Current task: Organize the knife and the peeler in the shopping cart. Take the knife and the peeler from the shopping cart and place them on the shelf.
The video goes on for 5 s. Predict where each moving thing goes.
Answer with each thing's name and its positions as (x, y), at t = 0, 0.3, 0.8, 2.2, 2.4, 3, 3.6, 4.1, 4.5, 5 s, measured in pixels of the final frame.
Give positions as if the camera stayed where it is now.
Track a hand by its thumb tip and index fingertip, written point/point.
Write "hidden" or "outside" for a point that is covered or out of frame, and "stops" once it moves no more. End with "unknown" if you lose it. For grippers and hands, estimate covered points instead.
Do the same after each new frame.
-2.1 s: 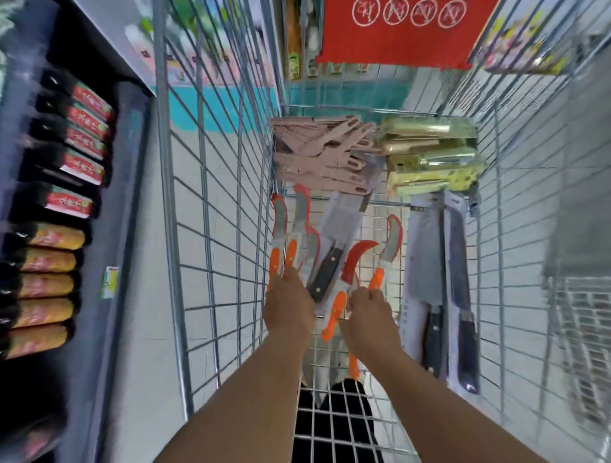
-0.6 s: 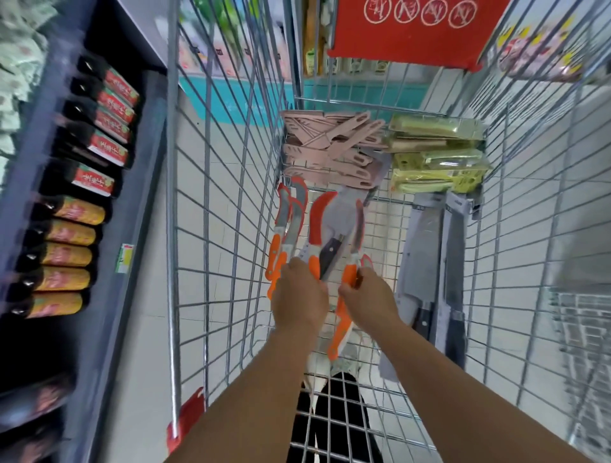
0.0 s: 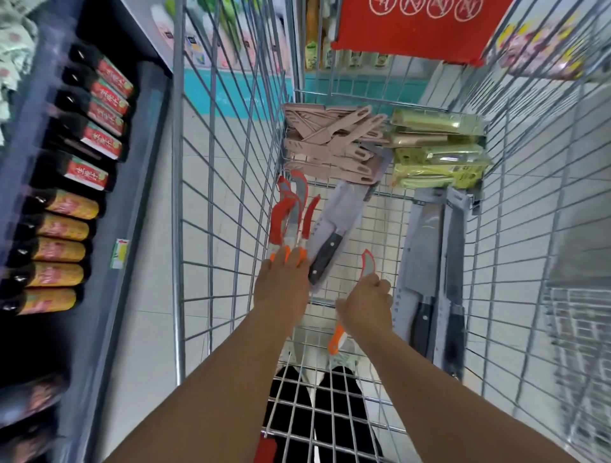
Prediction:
packaged black-handled kitchen knife: (336, 229) (336, 229) (336, 229) (371, 271) (375, 283) (407, 286) (401, 284) (383, 285) (385, 289) (450, 383)
packaged black-handled kitchen knife: (420, 277) (420, 277) (420, 277) (420, 277) (420, 277) (429, 277) (425, 283) (431, 285) (428, 292) (465, 305)
orange-handled curved knife: (354, 298) (354, 295) (311, 249) (289, 239) stops
left hand: (295, 278)/(306, 242) (309, 272)/(313, 244) (311, 265)/(299, 214) (304, 272)/(310, 256) (356, 286)/(354, 281) (369, 302)/(366, 277) (371, 306)/(367, 297) (355, 309)/(350, 300) (352, 301)/(348, 271) (367, 324)/(349, 271)
right hand: (349, 300)/(364, 281) (351, 308)/(365, 290) (308, 238)/(307, 227) (374, 295)/(393, 272) (371, 314)/(397, 279) (408, 316)/(418, 290) (434, 309)/(467, 297) (411, 318)/(452, 306) (424, 320)/(451, 287) (457, 319)/(461, 289)

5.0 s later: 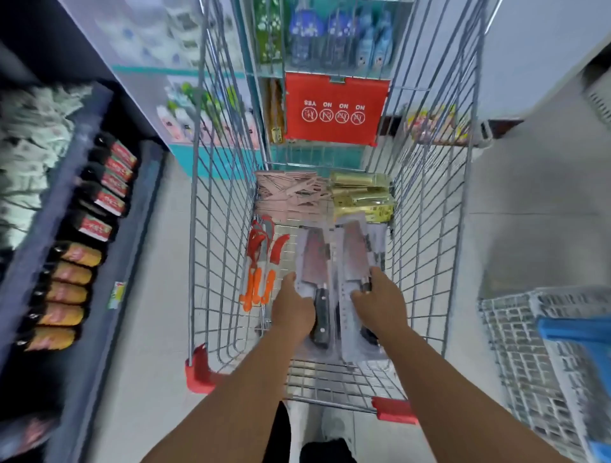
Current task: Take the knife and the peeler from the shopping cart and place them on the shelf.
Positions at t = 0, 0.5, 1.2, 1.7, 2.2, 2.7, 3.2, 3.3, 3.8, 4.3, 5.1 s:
packaged black-handled kitchen knife: (315, 286) (263, 212) hidden hidden hidden hidden hidden hidden hidden hidden hidden
packaged black-handled kitchen knife: (359, 282) (332, 200) hidden hidden hidden hidden hidden hidden hidden hidden hidden
left hand: (305, 300)/(295, 271) (254, 248)/(232, 205) unknown
right hand: (358, 292)/(363, 277) (331, 233)/(336, 192) unknown

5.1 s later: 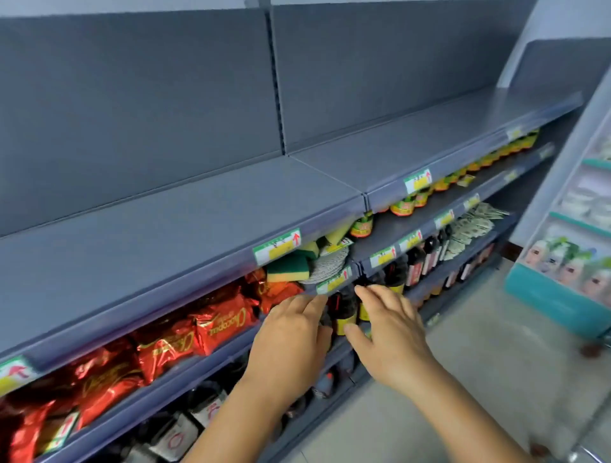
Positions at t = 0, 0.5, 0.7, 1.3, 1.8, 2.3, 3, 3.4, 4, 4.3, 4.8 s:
left hand: (329, 330)/(330, 299) (560, 390)/(548, 361) outside outside outside outside outside outside outside outside outside
right hand: (344, 314)/(356, 274) (590, 400)/(593, 373) outside outside outside outside outside outside outside outside outside

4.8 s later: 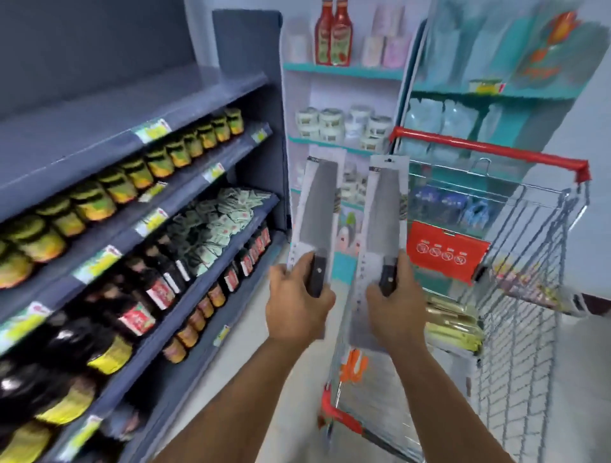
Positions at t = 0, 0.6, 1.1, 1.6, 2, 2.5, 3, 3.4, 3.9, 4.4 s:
packaged black-handled kitchen knife: (315, 239) outside hidden hidden hidden hidden hidden hidden hidden hidden
packaged black-handled kitchen knife: (382, 250) (56, 273) hidden hidden hidden hidden hidden hidden hidden hidden
left hand: (324, 286)/(316, 250) outside unknown
right hand: (371, 282)/(395, 247) (55, 326)/(67, 248) unknown

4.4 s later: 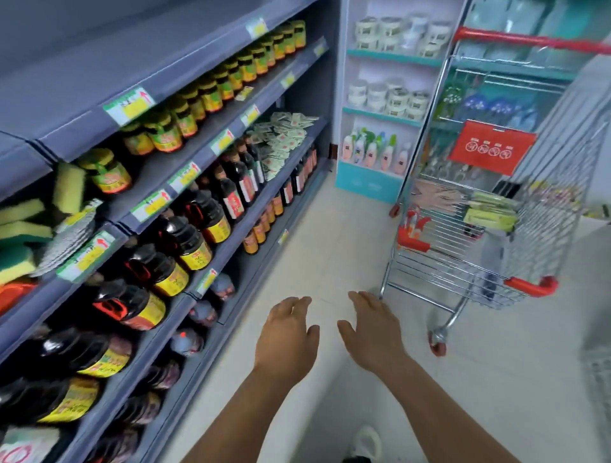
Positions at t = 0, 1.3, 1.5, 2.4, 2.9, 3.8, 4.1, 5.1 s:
packaged black-handled kitchen knife: (493, 265) (493, 265) (493, 265) (477, 268) (478, 272) (480, 200) (465, 140) (96, 199)
orange-handled curved knife: hidden hidden hidden (412, 220) (416, 222) (465, 156) (443, 113) outside
orange-handled curved knife: hidden hidden hidden (415, 224) (423, 225) (455, 158) (429, 121) outside
left hand: (314, 317)/(307, 287) (447, 217)/(446, 203) (437, 227)/(436, 212) (417, 236)/(416, 220) (421, 239)/(420, 214) (454, 182)/(447, 154) (433, 149)/(423, 125) (1, 274)/outside
right hand: (341, 315)/(351, 286) (488, 224)/(509, 221) (484, 239)/(503, 237) (463, 265)/(478, 257) (468, 271)/(495, 263) (492, 194)/(499, 187) (482, 143)/(488, 127) (97, 208)/(87, 151)

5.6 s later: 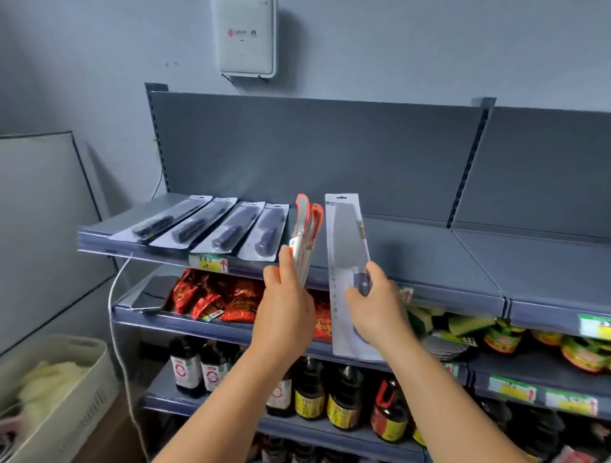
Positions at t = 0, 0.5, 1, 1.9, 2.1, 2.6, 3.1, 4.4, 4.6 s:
packaged black-handled kitchen knife: (350, 272) (299, 238) (309, 258) (289, 245) (289, 245) (289, 245) (289, 245) hidden hidden
orange-handled curved knife: (310, 243) (277, 185) (301, 185) (406, 240) (406, 242) (410, 245) (410, 245) hidden hidden
orange-handled curved knife: (298, 239) (265, 186) (293, 188) (378, 236) (379, 237) (378, 239) (378, 239) hidden hidden
left hand: (298, 287)/(283, 244) (268, 218)/(257, 185) (293, 213)/(288, 188) (381, 253)/(377, 231) (382, 253)/(378, 232) (405, 256)/(412, 228) (479, 448)/(489, 425) unknown
right hand: (351, 284)/(361, 263) (294, 237)/(299, 234) (308, 207)/(302, 213) (406, 244)/(408, 243) (408, 246)/(409, 243) (432, 246)/(445, 229) (513, 457)/(540, 440) unknown

